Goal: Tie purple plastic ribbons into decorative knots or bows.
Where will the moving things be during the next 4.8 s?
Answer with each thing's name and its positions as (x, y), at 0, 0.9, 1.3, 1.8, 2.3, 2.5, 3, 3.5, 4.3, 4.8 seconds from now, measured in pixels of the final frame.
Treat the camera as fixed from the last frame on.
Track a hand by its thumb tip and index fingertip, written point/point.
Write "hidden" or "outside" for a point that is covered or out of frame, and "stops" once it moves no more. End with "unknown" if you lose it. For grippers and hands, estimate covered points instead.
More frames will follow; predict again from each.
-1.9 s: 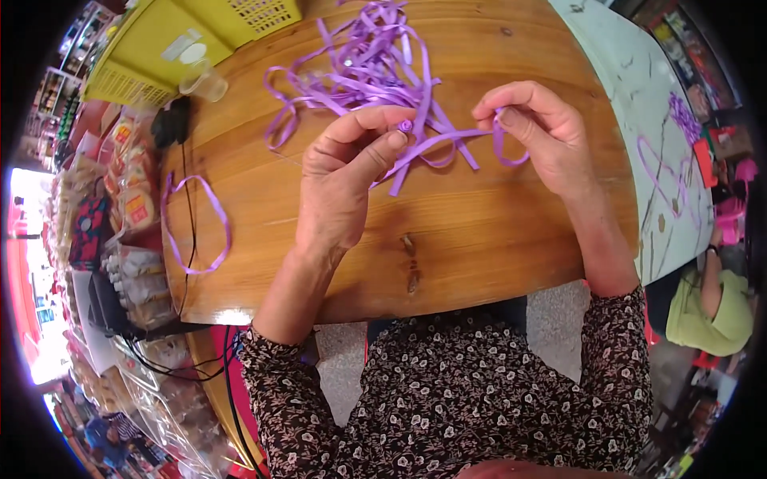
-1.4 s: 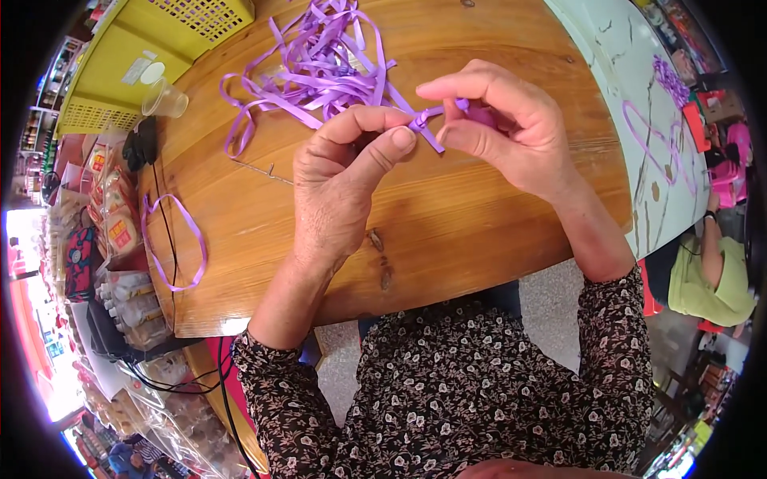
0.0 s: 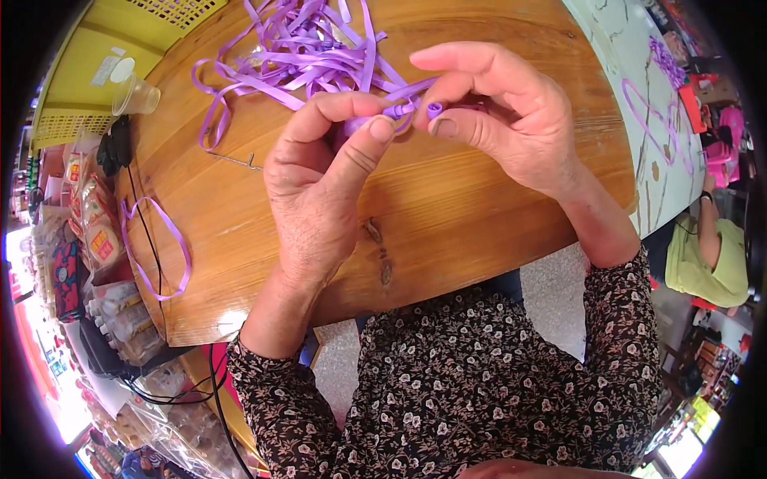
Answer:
purple ribbon strand with knotted ends: (405, 103) (419, 106) (399, 113) (362, 133) (346, 185) (345, 226) (446, 208) (447, 197) stops
left hand: (384, 122)/(380, 102) (418, 131)/(412, 99) (380, 109)/(375, 89) (328, 125)/(332, 105) (288, 155)/(272, 125) (99, 188)/(94, 149) (398, 173)/(394, 117) (420, 179)/(420, 153) (426, 181)/(425, 161) (428, 188)/(429, 175)
right hand: (438, 123)/(418, 62) (437, 112)/(434, 91) (417, 114)/(406, 86) (420, 173)/(403, 144) (423, 157)/(399, 143) (470, 178)/(442, 169) (523, 176)/(511, 117) (491, 173)/(493, 141) (479, 175)/(477, 158) (467, 195)/(470, 174)

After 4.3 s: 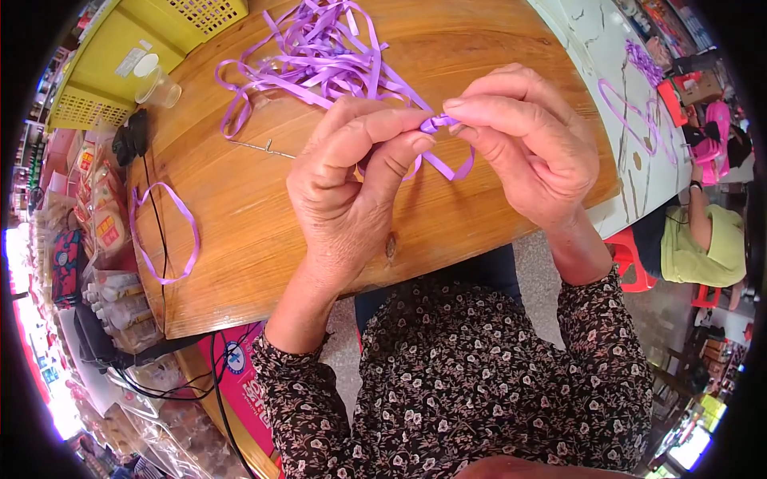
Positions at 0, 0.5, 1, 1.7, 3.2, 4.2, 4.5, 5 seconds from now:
purple ribbon strand with knotted ends: (436, 141) (438, 145) (445, 154) (412, 165) (418, 150) (404, 150) (402, 138) (400, 137)
left hand: (424, 137)/(422, 117) (426, 143)/(426, 127) (434, 156)/(430, 139) (391, 136)/(391, 122) (413, 146)/(407, 136) (396, 138)/(398, 129) (387, 130)/(386, 116) (376, 129)/(379, 111)
right hand: (464, 127)/(459, 105) (456, 143)/(456, 120) (462, 151)/(461, 125) (430, 143)/(415, 126) (432, 143)/(433, 131) (418, 133)/(417, 134) (420, 136)/(409, 113) (419, 132)/(407, 93)

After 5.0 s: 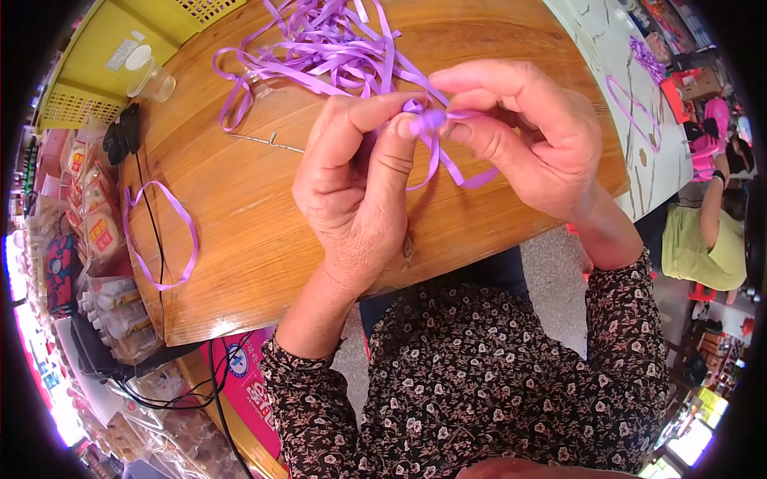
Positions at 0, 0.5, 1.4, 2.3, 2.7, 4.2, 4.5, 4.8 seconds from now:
left hand: (404, 121)/(408, 101) (414, 124)/(415, 99) (418, 126)/(416, 102) (415, 128)/(419, 107) (423, 132)/(425, 110) (430, 139)/(434, 117) (412, 129)/(420, 107) (412, 128)/(414, 111)
right hand: (453, 127)/(443, 83) (458, 109)/(443, 85) (458, 105)/(454, 86) (458, 116)/(451, 96) (468, 120)/(458, 102) (486, 132)/(464, 106) (454, 114)/(431, 98) (453, 107)/(431, 94)

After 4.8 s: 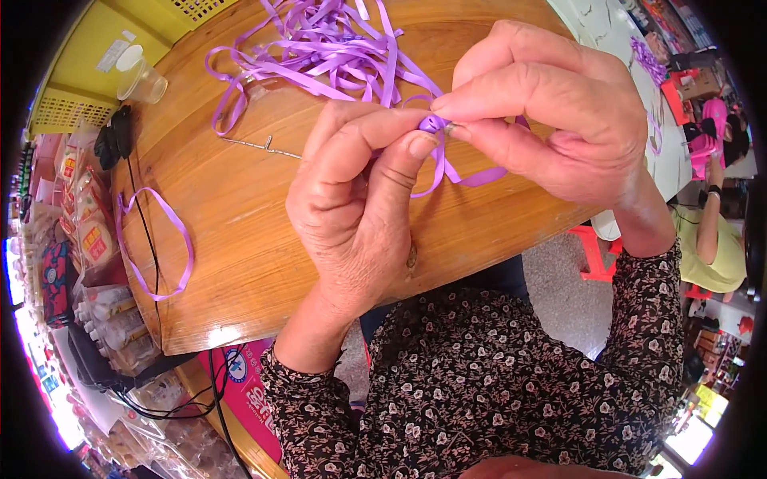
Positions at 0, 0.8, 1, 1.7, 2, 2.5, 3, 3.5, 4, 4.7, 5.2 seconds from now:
purple ribbon strand with knotted ends: (437, 137) (453, 162) (440, 148) (425, 141) (429, 130) (430, 135) (426, 137) (412, 150) (424, 168) (412, 153) (412, 141)
left hand: (424, 138)/(427, 119) (436, 154)/(437, 136) (428, 139)/(427, 121) (405, 121)/(401, 93) (405, 121)/(407, 93) (413, 130)/(404, 106) (413, 130)/(402, 110) (394, 133)/(390, 104) (407, 144)/(409, 114) (387, 107)/(376, 94) (374, 100)/(342, 60)
right hand: (470, 117)/(450, 103) (513, 154)/(492, 137) (480, 141)/(461, 123) (459, 96)/(428, 63) (447, 100)/(428, 72) (446, 107)/(432, 85) (443, 112)/(440, 95) (455, 110)/(443, 97) (450, 119)/(453, 120) (436, 157)/(392, 125) (444, 88)/(418, 71)

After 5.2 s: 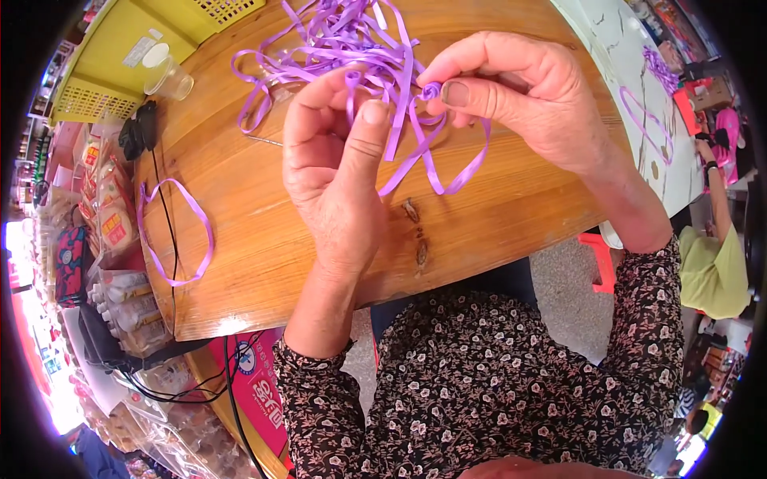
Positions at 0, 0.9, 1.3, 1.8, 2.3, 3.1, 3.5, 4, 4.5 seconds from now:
purple ribbon strand with knotted ends: (422, 141) (439, 174) (434, 176) (428, 136) (453, 140) (441, 141) (450, 138) (446, 126) (452, 135)
left hand: (389, 103)/(361, 67) (369, 114)/(383, 98) (360, 94)/(378, 92) (413, 108)/(407, 91) (434, 133)/(434, 104) (428, 129)/(426, 106) (432, 128)/(432, 102) (422, 118)/(430, 92) (413, 116)/(415, 74)
right hand: (451, 94)/(428, 78) (399, 131)/(401, 137) (394, 126)/(390, 123) (455, 82)/(442, 61) (453, 115)/(443, 101) (450, 116)/(445, 105) (456, 103)/(446, 87) (485, 131)/(490, 125) (454, 104)/(440, 81)

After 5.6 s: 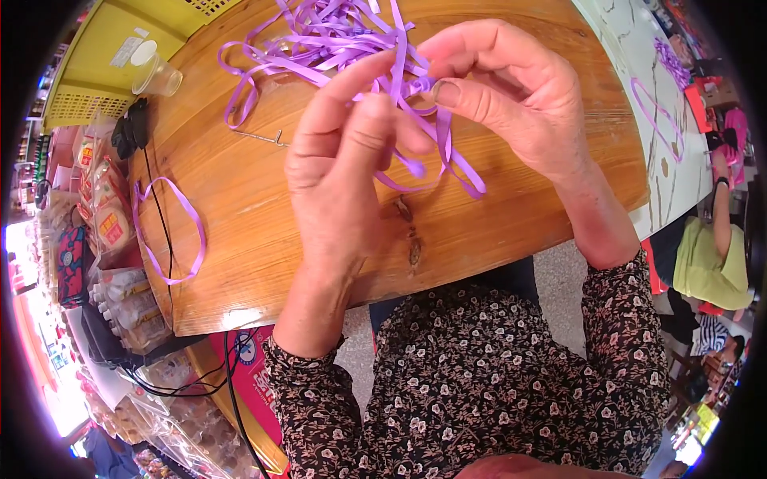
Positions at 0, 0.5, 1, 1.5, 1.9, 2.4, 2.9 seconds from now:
purple ribbon strand with knotted ends: (431, 129) (393, 124) (451, 121) (420, 121) (430, 142) (516, 146) (496, 129)
left hand: (395, 105)/(397, 67) (335, 80)/(354, 53) (397, 67)/(407, 31) (303, 67)/(314, 40) (291, 39)/outside (457, 82)/(456, 62) (477, 95)/(470, 72)
right hand: (446, 92)/(428, 48) (422, 136)/(426, 94) (443, 97)/(414, 81) (461, 107)/(447, 100) (538, 190)/(523, 164) (552, 94)/(547, 66) (513, 104)/(521, 77)

